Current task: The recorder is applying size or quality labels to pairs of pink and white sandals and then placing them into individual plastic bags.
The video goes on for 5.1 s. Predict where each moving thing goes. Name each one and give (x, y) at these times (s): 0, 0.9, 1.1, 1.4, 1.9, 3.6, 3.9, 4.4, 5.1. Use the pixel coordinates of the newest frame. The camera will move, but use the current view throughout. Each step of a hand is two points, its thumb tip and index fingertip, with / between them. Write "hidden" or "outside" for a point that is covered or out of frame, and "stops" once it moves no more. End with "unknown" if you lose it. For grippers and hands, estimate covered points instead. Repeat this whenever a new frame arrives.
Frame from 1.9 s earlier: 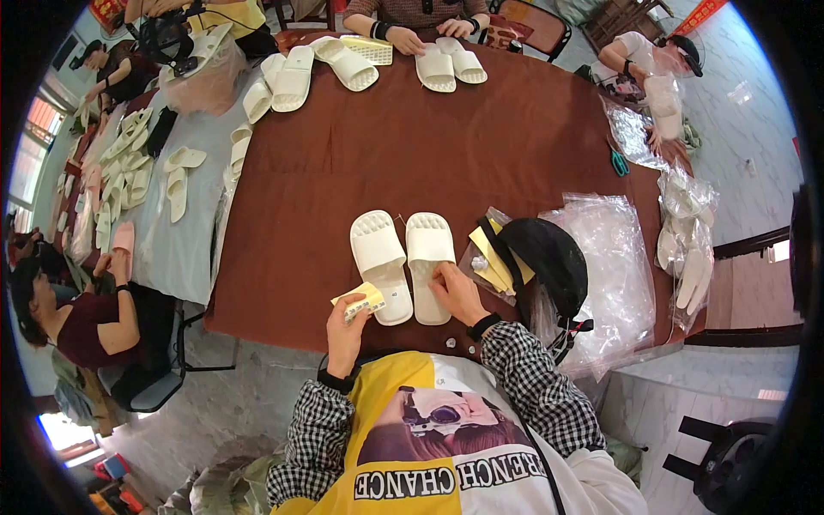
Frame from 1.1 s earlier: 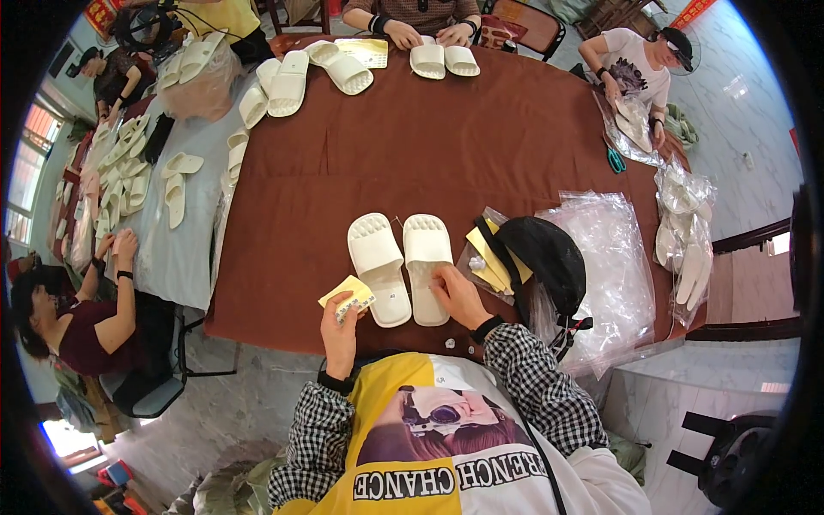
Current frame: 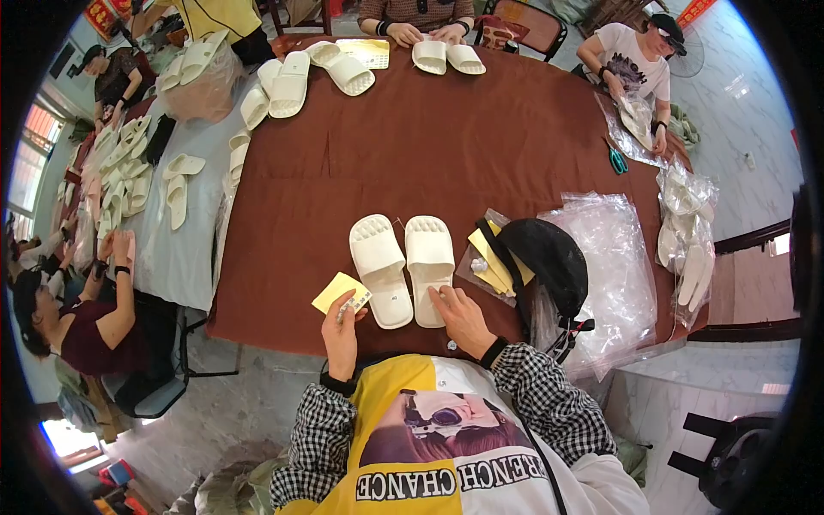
yellow label sheet: (341, 296) (345, 297) (345, 295) (347, 296) (344, 294) (376, 284) (411, 274) (417, 286) (402, 283)
white left-foot sandal: (380, 269) (380, 269) (380, 269) (380, 269) (380, 269) (380, 269) (380, 269) (377, 266) (369, 256)
left hand: (349, 306)/(355, 293) (355, 308)/(351, 290) (356, 307)/(353, 289) (356, 307)/(353, 290) (355, 305)/(351, 286) (396, 317)/(382, 275) (419, 311)/(423, 271) (436, 323)/(428, 280) (424, 328)/(415, 278)

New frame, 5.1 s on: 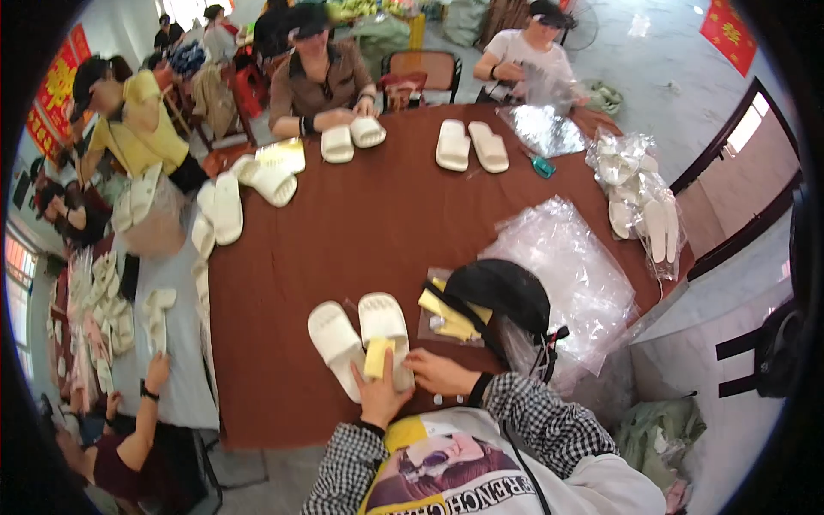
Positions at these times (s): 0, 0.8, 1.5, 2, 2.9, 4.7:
yellow label sheet: (379, 358) (262, 338) (352, 307) (352, 310) (316, 330) (329, 332)
white left-foot sandal: (337, 345) (234, 335) (225, 342) stops
white right-foot sandal: (385, 335) (269, 319) (246, 312) stops
white left-foot sandal: (488, 147) (488, 147) (488, 147) (464, 179) (356, 346) (355, 363)
white right-foot sandal: (452, 145) (452, 145) (452, 145) (434, 166) (371, 388) (385, 342)
left hand: (413, 390)/(388, 350) (298, 367)/(267, 331) (377, 323)/(352, 298) (377, 326)/(351, 303) (342, 359)/(321, 323) (369, 353)/(327, 320)
right hand: (417, 379)/(405, 365) (489, 215)/(478, 203) (482, 181)/(485, 161) (432, 219)/(433, 211) (409, 356)/(397, 347) (417, 365)/(413, 359)

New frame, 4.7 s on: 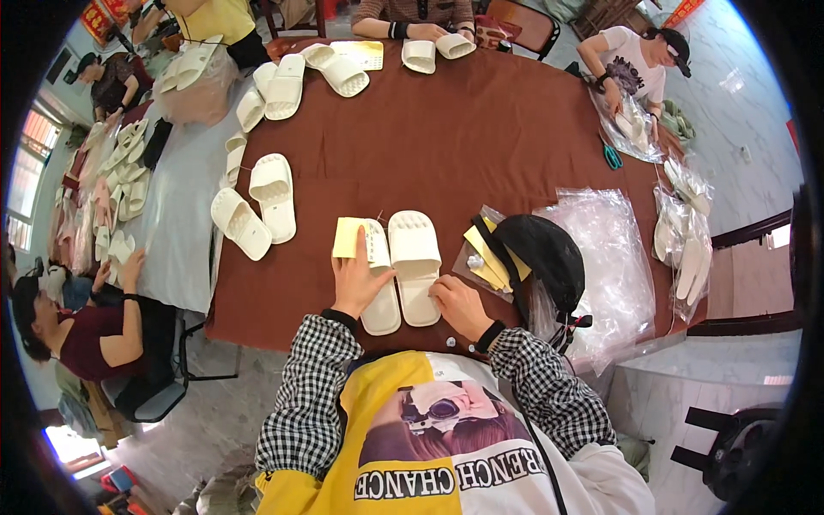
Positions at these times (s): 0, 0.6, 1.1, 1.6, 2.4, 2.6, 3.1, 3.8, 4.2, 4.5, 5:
yellow label sheet: (357, 239) (391, 227) (390, 226) (391, 225) (390, 226) (390, 226) (387, 234) (383, 248) (389, 280) (389, 288) (376, 290)
left hand: (391, 274)/(359, 226) (410, 267)/(398, 219) stops
right hand: (436, 300)/(434, 293) (434, 292)/(433, 285) (434, 293)/(434, 286) (441, 302)/(442, 297) (451, 339)/(454, 335) (451, 343)/(455, 335) (449, 340)/(455, 322) (450, 322)/(457, 316) (419, 291)/(415, 281) (417, 299)/(416, 292) (426, 294)/(429, 289)

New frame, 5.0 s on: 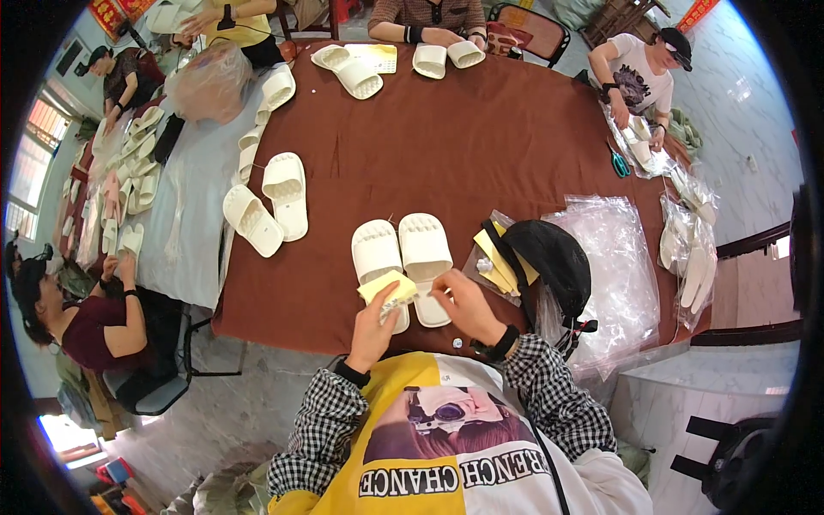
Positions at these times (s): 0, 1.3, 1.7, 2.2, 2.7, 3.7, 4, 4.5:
yellow label sheet: (388, 290) (331, 302) stops
left hand: (398, 312)/(397, 284) (344, 315)/(333, 295) unknown
right hand: (437, 295)/(440, 290) (433, 283)/(436, 279) (433, 284)/(437, 277) (438, 284)/(439, 277) (451, 309)/(434, 286) (451, 316)/(435, 288) stops

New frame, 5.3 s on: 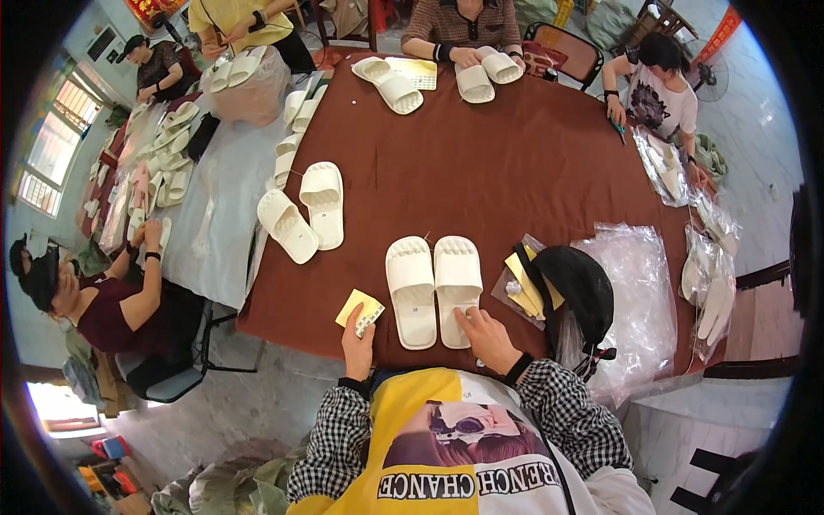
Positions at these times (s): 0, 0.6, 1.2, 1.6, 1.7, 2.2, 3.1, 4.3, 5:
yellow label sheet: (360, 312) (361, 311) (377, 300) (374, 285) (371, 282) (398, 300) (442, 297) (292, 215) (383, 244)
white left-foot sandal: (411, 291) (411, 291) (413, 290) (411, 282) (410, 279) (414, 269) (408, 273) (260, 219) (261, 215)
white right-foot sandal: (458, 288) (459, 289) (460, 289) (457, 288) (456, 286) (462, 285) (455, 274) (299, 202) (294, 208)
left hand: (372, 326)/(363, 306) (376, 327)/(363, 304) (419, 332)/(380, 289) (409, 324)/(376, 277) (407, 322)/(376, 275) (419, 332)/(400, 292) (456, 326)/(449, 290) (309, 238)/(291, 209) (404, 269)/(385, 235)
right hand: (474, 336)/(461, 309) (474, 336)/(461, 310) (473, 336)/(462, 310) (462, 333)/(455, 308) (460, 331)/(452, 306) (466, 310)/(460, 294) (472, 304)/(469, 280) (502, 340)/(499, 320) (579, 336)/(579, 317)

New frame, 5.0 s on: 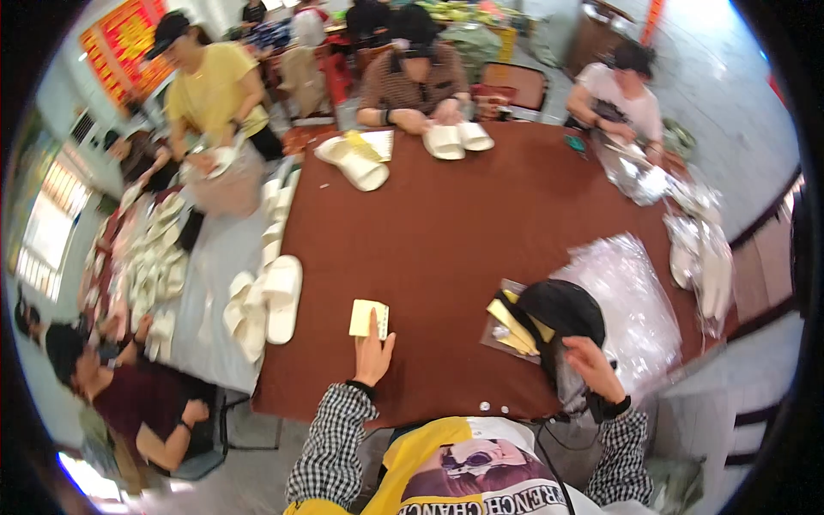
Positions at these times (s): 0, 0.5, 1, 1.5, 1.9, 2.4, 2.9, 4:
yellow label sheet: (369, 319) (441, 323) (425, 337) (429, 340) (434, 338) (440, 335) (446, 335) (556, 281)
white sandals in plastic bag: (684, 259) (684, 259) (684, 259) (678, 255) (684, 241) (690, 250) (698, 313) (617, 318)
left hand: (392, 338)/(369, 310) (447, 342)/(447, 314) (437, 361)/(423, 330) (441, 362)/(430, 332) unknown
right hand: (570, 359)/(566, 342) (693, 331)/(692, 323) (653, 297)/(657, 291) (662, 285)/(663, 288) (687, 266)/(682, 269) (711, 267)/(716, 259) (712, 234)/(709, 227) (643, 352)/(652, 346)

